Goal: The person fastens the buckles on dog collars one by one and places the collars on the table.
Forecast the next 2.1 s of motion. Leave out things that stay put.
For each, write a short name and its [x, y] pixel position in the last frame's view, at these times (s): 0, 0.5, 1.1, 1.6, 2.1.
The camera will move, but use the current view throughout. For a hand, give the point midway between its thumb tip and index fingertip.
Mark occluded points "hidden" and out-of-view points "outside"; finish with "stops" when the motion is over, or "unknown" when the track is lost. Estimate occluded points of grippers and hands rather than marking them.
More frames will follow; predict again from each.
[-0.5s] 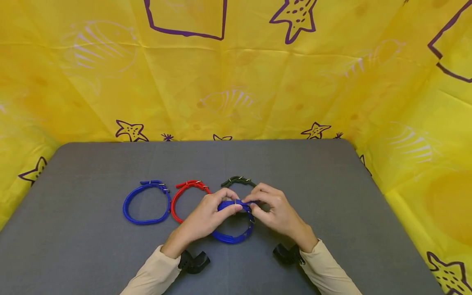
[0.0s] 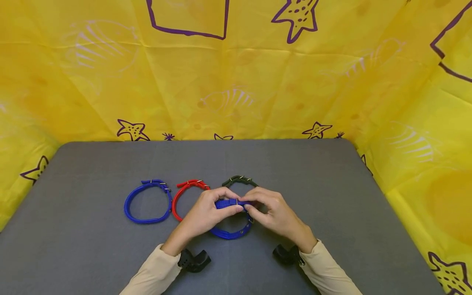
blue dog collar: [230, 220] [227, 217] [230, 218] [247, 219] [276, 210]
left hand: [239, 206] [234, 203] [234, 202] [235, 205] [230, 201]
right hand: [240, 206] [241, 208] [239, 207] [249, 202] [274, 192]

